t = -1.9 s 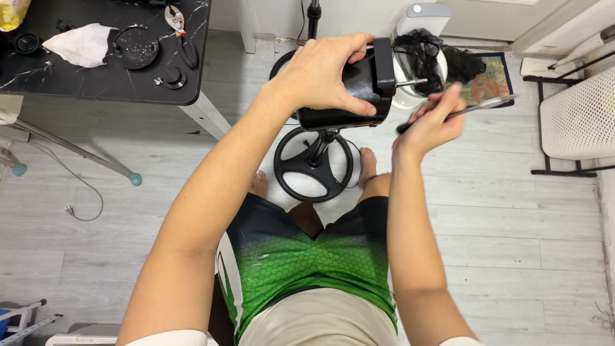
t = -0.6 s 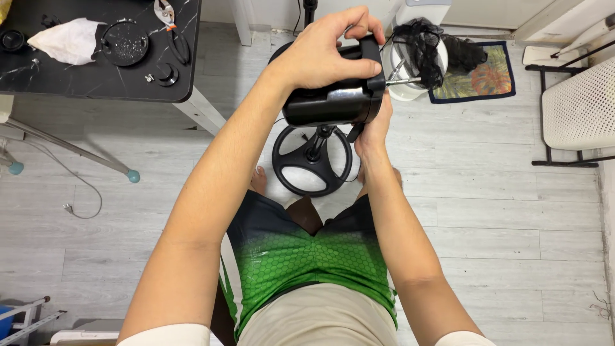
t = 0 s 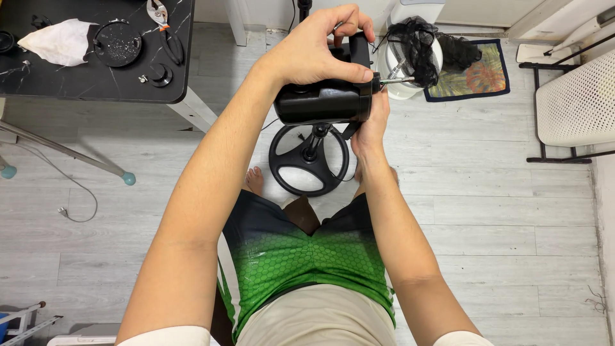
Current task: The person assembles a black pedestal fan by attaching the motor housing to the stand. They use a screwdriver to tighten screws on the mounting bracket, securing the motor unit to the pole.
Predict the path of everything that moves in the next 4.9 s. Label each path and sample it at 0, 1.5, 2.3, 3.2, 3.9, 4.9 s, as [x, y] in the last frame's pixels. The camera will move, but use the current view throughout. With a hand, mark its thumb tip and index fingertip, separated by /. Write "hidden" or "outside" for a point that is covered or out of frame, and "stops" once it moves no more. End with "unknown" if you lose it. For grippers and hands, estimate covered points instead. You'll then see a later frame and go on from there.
black-handled screwdriver: [351, 130] [429, 48] [425, 50] [438, 48] [528, 68] [519, 68]
black plastic motor front cover: [364, 73] [399, 66] [390, 69] [402, 62] [461, 69] [453, 64]
black pedestal fan with motor housing: [319, 92] [336, 80] [324, 78] [321, 82] [367, 69] [367, 69]
left hand: [366, 78]/[335, 38] [376, 97]/[367, 28] [350, 98]/[355, 34] [361, 66]/[370, 32] [437, 69]/[417, 44] [437, 66]/[420, 45]
right hand: [378, 84]/[367, 75] [399, 61]/[400, 41] [398, 62]/[398, 39] [405, 65]/[416, 35] [479, 76]/[491, 40] [465, 80]/[482, 53]

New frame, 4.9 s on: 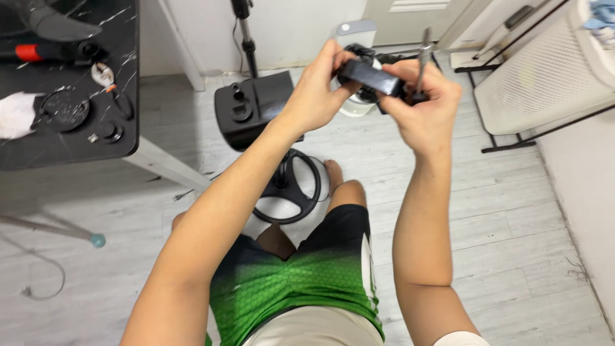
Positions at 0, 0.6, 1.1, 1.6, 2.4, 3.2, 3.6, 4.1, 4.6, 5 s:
black-handled screwdriver: [421, 75] [418, 95] [368, 122] [369, 122] [357, 129] [307, 133] [307, 135] [305, 132] [287, 114] [283, 109]
black plastic motor front cover: [370, 80] [365, 94] [332, 108] [330, 111] [310, 136] [242, 111] [242, 118] [231, 115] [209, 101] [216, 101]
left hand: [359, 83]/[338, 69] [355, 89]/[335, 88] [323, 116]/[298, 114] [322, 128]/[296, 124] [298, 119]/[283, 118] [238, 90]/[273, 99] [243, 100]/[267, 106] [240, 104]/[250, 85] [218, 84]/[222, 74] [218, 83]/[211, 85]
right hand: [382, 92]/[389, 68] [383, 94]/[383, 84] [332, 116]/[337, 108] [331, 116]/[335, 113] [358, 128]/[332, 116] [315, 150]/[308, 126] [315, 150]/[306, 128] [314, 152]/[311, 128] [306, 103]/[296, 131] [293, 120]/[303, 104]

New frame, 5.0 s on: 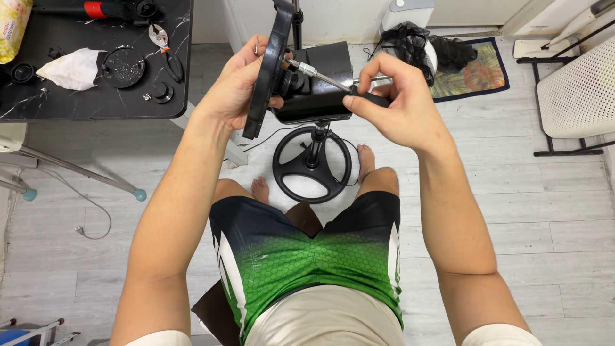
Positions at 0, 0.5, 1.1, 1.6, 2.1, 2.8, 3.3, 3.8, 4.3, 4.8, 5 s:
black-handled screwdriver: [338, 85] [338, 85] [333, 83] [328, 81] [320, 82] [321, 89] [320, 81] [324, 99] [323, 95] [318, 94] [318, 102]
black plastic motor front cover: [270, 71] [274, 75] [276, 79] [280, 84] [277, 83] [279, 82] [279, 84] [269, 84] [275, 81] stops
left hand: [275, 52]/[267, 54] [276, 61]/[275, 58] [277, 65]/[278, 58] [283, 69]/[269, 64] [278, 67]/[263, 62] [278, 66]/[267, 62] [279, 70]/[265, 65] [275, 73]/[263, 63] [274, 69]/[261, 60] [270, 68]/[255, 58] [271, 67]/[255, 59]
right hand: [347, 97]/[358, 82] [344, 100]/[355, 85] [336, 89]/[344, 84] [331, 87]/[341, 83] [318, 88]/[326, 85] [307, 95]/[323, 81] [292, 86]/[289, 73] [292, 78]/[293, 80] [287, 79]/[287, 72] [292, 66]/[288, 80] [291, 68]/[286, 78]

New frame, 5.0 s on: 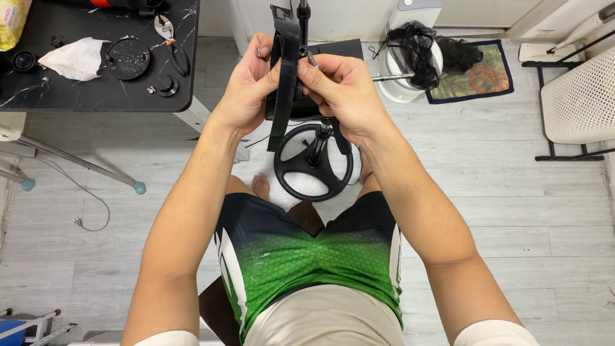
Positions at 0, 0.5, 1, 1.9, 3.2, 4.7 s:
black-handled screwdriver: [329, 101] [322, 82] [326, 99] [328, 101] [325, 94] [318, 91]
left hand: [283, 64]/[266, 55] [283, 64]/[266, 55] [284, 68]/[267, 55] [276, 64]/[264, 53] [281, 65]/[265, 54] [268, 53]/[275, 44]
right hand: [304, 65]/[297, 76] [296, 74]/[293, 69] [296, 74]/[296, 65] [297, 67]/[293, 69] [293, 67]/[294, 60] [299, 63]/[295, 55]

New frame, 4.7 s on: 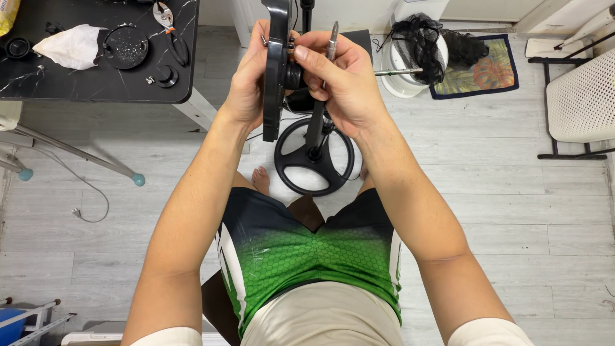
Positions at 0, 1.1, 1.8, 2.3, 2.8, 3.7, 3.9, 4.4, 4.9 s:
black-handled screwdriver: [322, 86] [329, 90] [360, 116] [420, 133] [444, 122] [387, 109] [379, 112] stops
black plastic motor front cover: [277, 69] [273, 65] [318, 69] [410, 87] [437, 66] [372, 66] [362, 67] [368, 63] [381, 67]
black pedestal fan with motor housing: [322, 75] [322, 75] [322, 75] [322, 75] [322, 75] [334, 73] [331, 72] [338, 72] [340, 78]
left hand: [271, 45]/[279, 36] [259, 31]/[278, 41] [298, 43]/[288, 49] [404, 70]/[376, 58] [420, 70]/[423, 30] [345, 49]/[324, 37] [340, 45]/[318, 41] [353, 82]/[347, 34] [360, 95]/[347, 43]
right hand: [303, 56]/[299, 48] [303, 54]/[300, 42] [349, 71]/[340, 80] [423, 89]/[410, 100] [457, 70]/[435, 77] [392, 67]/[381, 64] [380, 69]/[370, 70] [387, 67]/[375, 65] [397, 69]/[382, 68]

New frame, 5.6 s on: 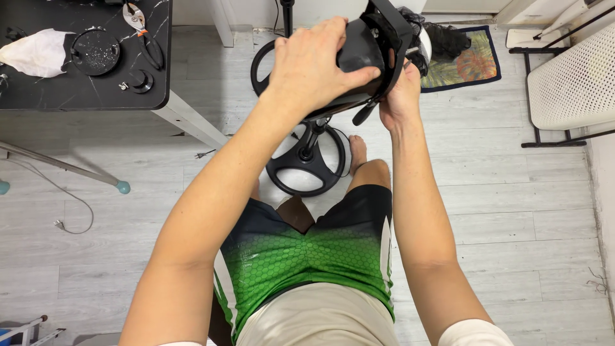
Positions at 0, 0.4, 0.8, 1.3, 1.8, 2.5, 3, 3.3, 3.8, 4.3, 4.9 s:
black-handled screwdriver: [370, 108] [384, 112] [375, 110] [378, 109] [380, 109] [381, 105] [380, 102] [379, 101] [404, 81] stops
black plastic motor front cover: [389, 50] [393, 61] [390, 58] [388, 59] [387, 63] [378, 64] [380, 60] stops
left hand: [372, 76]/[336, 46] [378, 89]/[343, 56] [371, 85]/[335, 53] [371, 86]/[336, 50] [371, 88]/[337, 48] [368, 89]/[333, 50] [372, 90]/[340, 46] [373, 92]/[336, 56] [374, 92]/[339, 58] [374, 88]/[340, 49] [373, 93]/[347, 45]
right hand: [394, 50]/[384, 57] [399, 60]/[392, 71] [385, 65]/[382, 69] [382, 64]/[380, 65] [387, 64]/[385, 69] [388, 65]/[378, 65] [388, 64]/[379, 68] [387, 66]/[381, 69] [386, 66]/[382, 72] [382, 66]/[379, 67] [389, 64]/[378, 62]

